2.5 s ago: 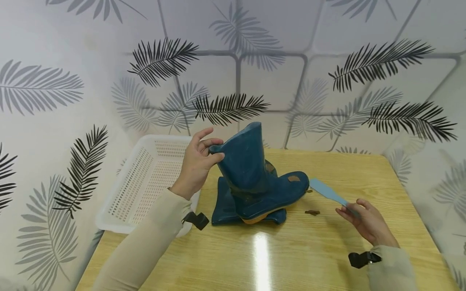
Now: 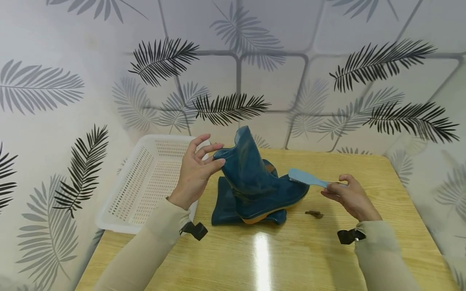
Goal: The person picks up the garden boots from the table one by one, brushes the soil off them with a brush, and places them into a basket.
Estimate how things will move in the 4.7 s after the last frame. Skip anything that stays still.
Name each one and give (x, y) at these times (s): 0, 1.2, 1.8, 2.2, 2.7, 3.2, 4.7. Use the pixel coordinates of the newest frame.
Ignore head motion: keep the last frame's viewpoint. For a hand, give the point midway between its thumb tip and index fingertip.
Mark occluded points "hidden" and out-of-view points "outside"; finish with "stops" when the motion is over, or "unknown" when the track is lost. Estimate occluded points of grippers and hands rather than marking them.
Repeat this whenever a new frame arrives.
light blue brush: (311, 180) (311, 193) (310, 190) (304, 183) (312, 188) (315, 188) (321, 193)
left hand: (219, 147) (207, 145) (203, 148) (204, 148) (204, 149) stops
right hand: (327, 179) (329, 191) (326, 187) (321, 182) (329, 186) (330, 186) (336, 192)

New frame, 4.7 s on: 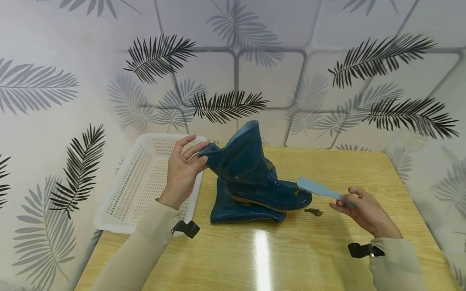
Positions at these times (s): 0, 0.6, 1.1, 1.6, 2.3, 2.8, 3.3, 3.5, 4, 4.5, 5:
dark teal rubber boot: (252, 176) (252, 175) (252, 175) (256, 174) (261, 171) (263, 169) (264, 167) (271, 170) (261, 176) (252, 177) (244, 177)
light blue brush: (320, 191) (327, 197) (326, 197) (332, 196) (333, 199) (332, 198) (331, 197) (330, 197) (328, 197) stops
left hand: (205, 146) (208, 144) (208, 144) (213, 140) (225, 131) (235, 122) (236, 115) (238, 116) (227, 124) (208, 135) (197, 141)
right hand: (335, 190) (343, 196) (341, 197) (348, 198) (349, 201) (347, 200) (346, 200) (345, 199) (343, 199) stops

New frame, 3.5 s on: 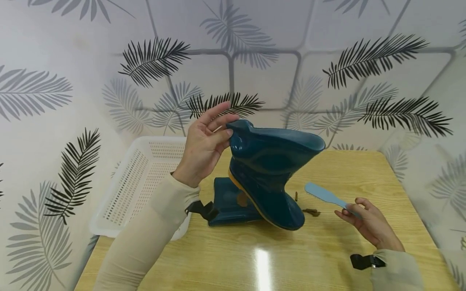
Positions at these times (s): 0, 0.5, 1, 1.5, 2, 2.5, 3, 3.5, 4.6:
dark teal rubber boot: (267, 172) (257, 178) (248, 178) (241, 178) (240, 181) (241, 184) (240, 185) (239, 186) (251, 178)
light blue brush: (327, 197) (325, 197) (323, 198) (322, 198) (321, 199) (320, 198) (318, 199) (311, 198) (315, 200)
left hand: (232, 119) (223, 126) (204, 138) (193, 144) (192, 145) (187, 153) (187, 153) (189, 155) (213, 137)
right hand: (341, 199) (340, 199) (338, 200) (336, 201) (336, 201) (335, 200) (332, 199) (324, 198) (329, 200)

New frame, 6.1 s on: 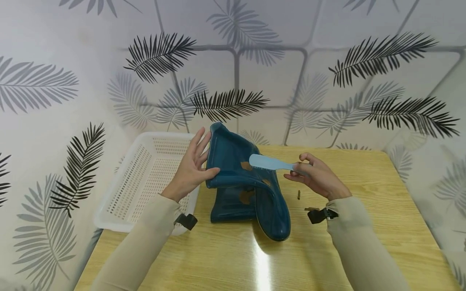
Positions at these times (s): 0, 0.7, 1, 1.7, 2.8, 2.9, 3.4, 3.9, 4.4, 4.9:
light blue brush: (272, 164) (255, 162) (263, 164) (264, 164) (258, 163) (262, 164) (259, 163) (270, 160) (273, 164) (269, 167)
right hand: (293, 163) (278, 159) (285, 159) (286, 159) (281, 159) (284, 160) (282, 159) (291, 158) (293, 160) (290, 164)

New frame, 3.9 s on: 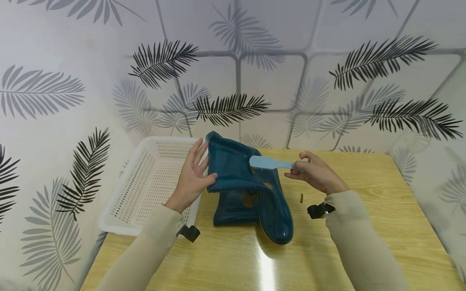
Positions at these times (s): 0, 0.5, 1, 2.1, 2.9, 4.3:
light blue brush: (272, 163) (275, 166) (271, 169) (288, 170) (297, 172) (278, 182)
right hand: (293, 161) (295, 163) (292, 166) (306, 167) (313, 169) (297, 178)

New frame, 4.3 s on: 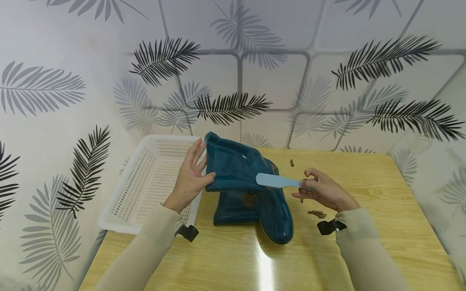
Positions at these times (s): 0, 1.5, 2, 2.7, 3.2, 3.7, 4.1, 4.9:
light blue brush: (279, 182) (286, 183) (293, 178) (303, 180) (303, 188) (298, 188) (311, 189) (304, 194)
right hand: (298, 178) (304, 181) (311, 178) (319, 180) (321, 186) (316, 187) (328, 188) (321, 193)

